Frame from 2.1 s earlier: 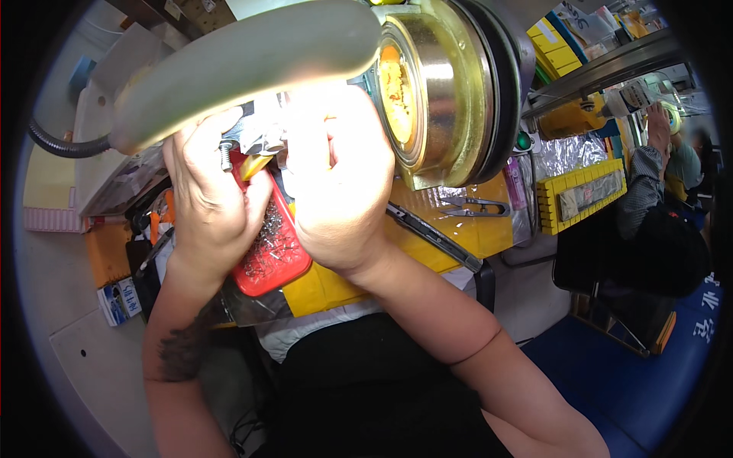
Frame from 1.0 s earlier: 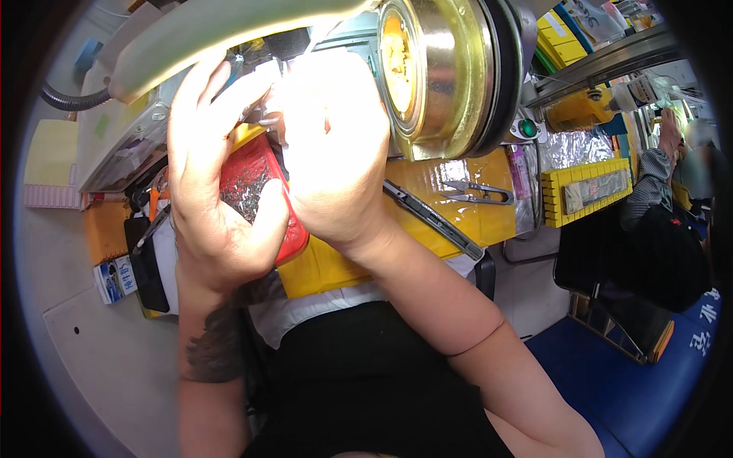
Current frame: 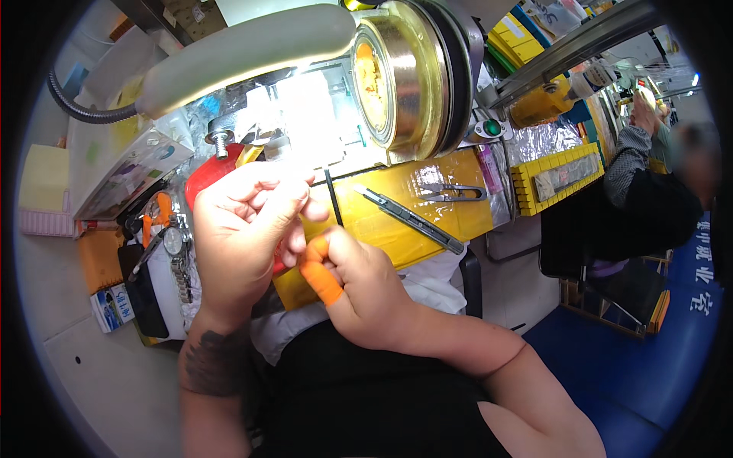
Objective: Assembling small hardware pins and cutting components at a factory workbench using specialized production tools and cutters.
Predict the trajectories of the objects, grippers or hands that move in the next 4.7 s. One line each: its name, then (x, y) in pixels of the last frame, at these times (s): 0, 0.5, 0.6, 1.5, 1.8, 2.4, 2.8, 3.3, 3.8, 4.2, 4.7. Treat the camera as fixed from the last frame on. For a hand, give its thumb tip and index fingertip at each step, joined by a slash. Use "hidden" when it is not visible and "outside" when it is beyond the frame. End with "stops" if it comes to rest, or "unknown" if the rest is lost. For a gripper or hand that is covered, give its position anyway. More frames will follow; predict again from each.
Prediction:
thin black stick tool: (333, 197) (333, 197) (333, 197) (333, 197) (333, 197) (333, 197) (333, 197) (322, 174) (345, 188) (346, 184) (329, 195)
left hand: (297, 185)/(306, 178) (244, 191)/(242, 186) (241, 184)/(232, 174) (232, 59)/(240, 46) (275, 52)/(266, 60) (282, 175)/(261, 176) (283, 194)/(280, 187) (285, 187)/(284, 173) (272, 176)/(275, 173) (274, 182)/(275, 185) (280, 179)/(282, 182)
right hand: (312, 268)/(316, 261) (285, 168)/(298, 154) (283, 156)/(291, 151) (273, 203)/(279, 185) (273, 206)/(275, 192) (330, 234)/(330, 216) (349, 218)/(326, 207) (327, 172)/(317, 160) (355, 209)/(348, 200) (360, 220)/(338, 204) (342, 231)/(327, 209)

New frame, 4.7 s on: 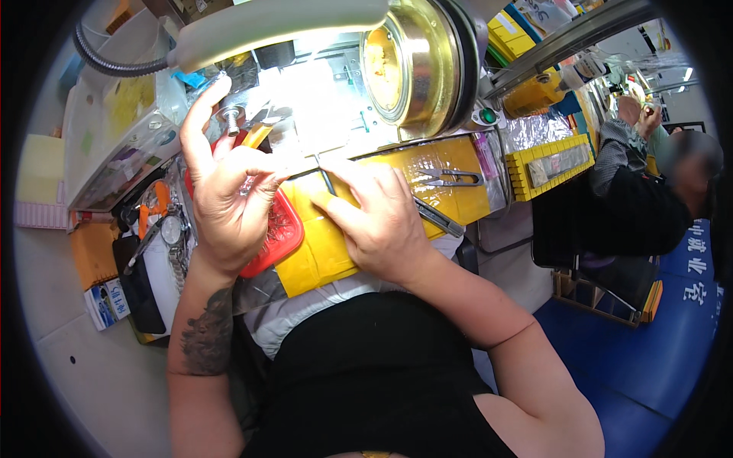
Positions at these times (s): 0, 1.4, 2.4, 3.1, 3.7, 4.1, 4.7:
grey thread snips: (448, 177) (464, 154) (463, 155) (459, 153) (459, 154) (474, 162) (449, 159)
thin black stick tool: (328, 181) (347, 190) stops
left hand: (280, 164)/(283, 166) (191, 128)/(199, 130) (221, 137)/(225, 112) (221, 136)/(228, 128) (179, 126)/(184, 136) (145, 120)/(191, 62) (169, 98)/(202, 78)
right hand: (340, 217)/(325, 195) (465, 161)/(470, 156) (462, 159)/(468, 157) (459, 160)/(468, 157) (459, 161)/(467, 159) (463, 165)/(469, 163) (503, 166)/(515, 157)

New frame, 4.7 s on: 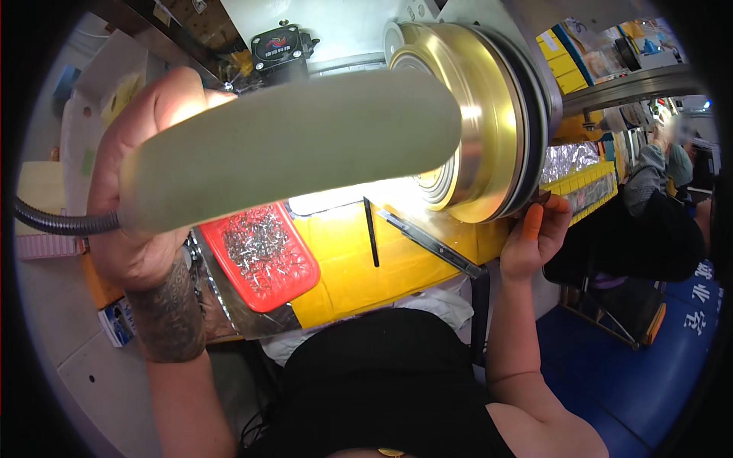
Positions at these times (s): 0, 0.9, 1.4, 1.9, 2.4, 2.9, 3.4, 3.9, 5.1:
grey thread snips: (467, 213) (332, 250) (338, 238) (339, 241) (343, 246) (472, 210) stops
left hand: (159, 188)/(200, 132) (145, 153)/(196, 84) (127, 169)/(197, 95) (123, 176)/(197, 78) (115, 169)/(185, 71) (53, 122)/(66, 99) (71, 125)/(71, 129) (159, 168)/(162, 136) (298, 91)/(332, 5)
right hand: (532, 208)/(546, 200) (363, 215)/(294, 243) (342, 169)/(309, 223) (337, 178)/(318, 226) (334, 178)/(328, 223) (463, 234)/(471, 204) (451, 242)/(461, 224) (318, 201)/(308, 192) (322, 145)/(311, 137)

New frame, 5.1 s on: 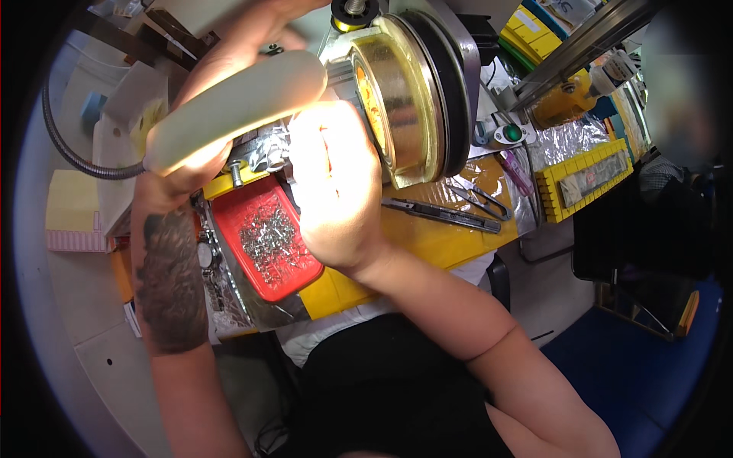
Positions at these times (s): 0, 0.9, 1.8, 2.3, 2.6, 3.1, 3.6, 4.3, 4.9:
white glue bottle: hidden hidden (694, 147) (460, 147) (456, 143) (458, 136) (676, 156) (647, 78) hidden
left hand: (267, 87)/(303, 26) (304, 214)/(283, 210) (312, 193)/(306, 190) (312, 198)/(305, 190) (316, 199)/(306, 189) (316, 198)/(307, 189) (298, 207)/(295, 204) (291, 195)/(288, 192) (295, 194)/(288, 186)
right hand: (303, 132)/(296, 128) (334, 203)/(332, 195) (697, 152)/(700, 122) (487, 234)/(453, 97) (475, 195)/(471, 81) (495, 182)/(482, 66) (691, 168)/(691, 139) (637, 75)/(639, 75) (543, 182)/(553, 158)

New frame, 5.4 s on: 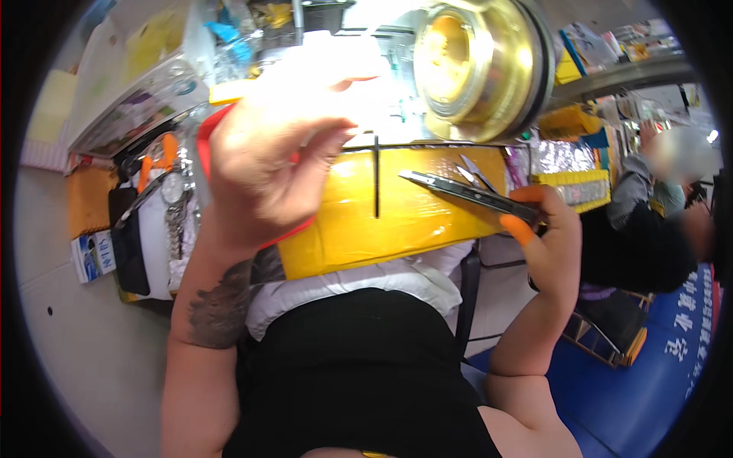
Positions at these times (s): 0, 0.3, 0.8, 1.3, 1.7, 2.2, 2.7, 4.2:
black utility knife: (473, 196) (452, 199) (483, 215) (465, 222) (465, 220) (525, 223) (428, 199) (428, 199)
left hand: (336, 130)/(342, 113) (336, 129)/(341, 112) (331, 127)/(336, 115) (323, 130)/(331, 119) (334, 125)/(340, 109) (331, 132)/(336, 120) (338, 127)/(336, 114) (333, 71)/(320, 60)
right hand: (501, 221)/(514, 200) (449, 218)/(451, 189) (460, 247)/(487, 207) (440, 224)/(466, 213) (431, 227)/(462, 207) (558, 260)/(536, 224) (455, 215)/(471, 194) (507, 89)/(522, 75)

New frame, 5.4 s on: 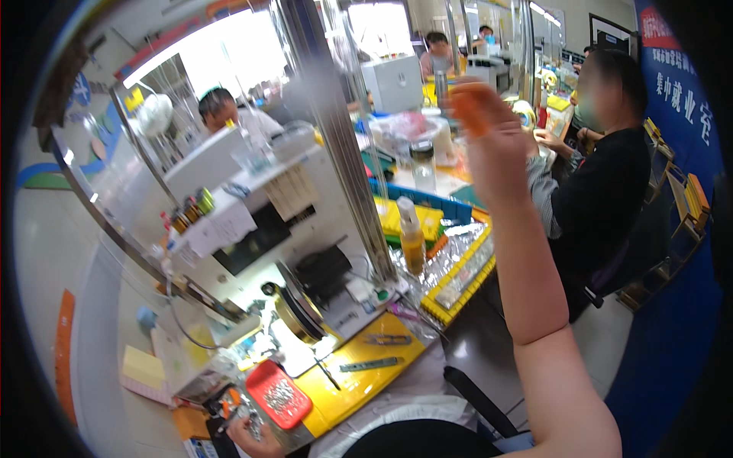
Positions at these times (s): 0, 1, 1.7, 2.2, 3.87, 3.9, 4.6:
left hand: (261, 424)/(249, 420) (263, 426)/(250, 421) (256, 428)/(253, 428) (258, 426)/(254, 426) (254, 377)/(254, 380) stops
right hand: (455, 102)/(447, 92) (331, 80)/(319, 86) (388, 252)/(385, 250) (372, 264)/(367, 264) (368, 293)/(362, 298) (360, 311)/(355, 312) (271, 350)/(269, 338)

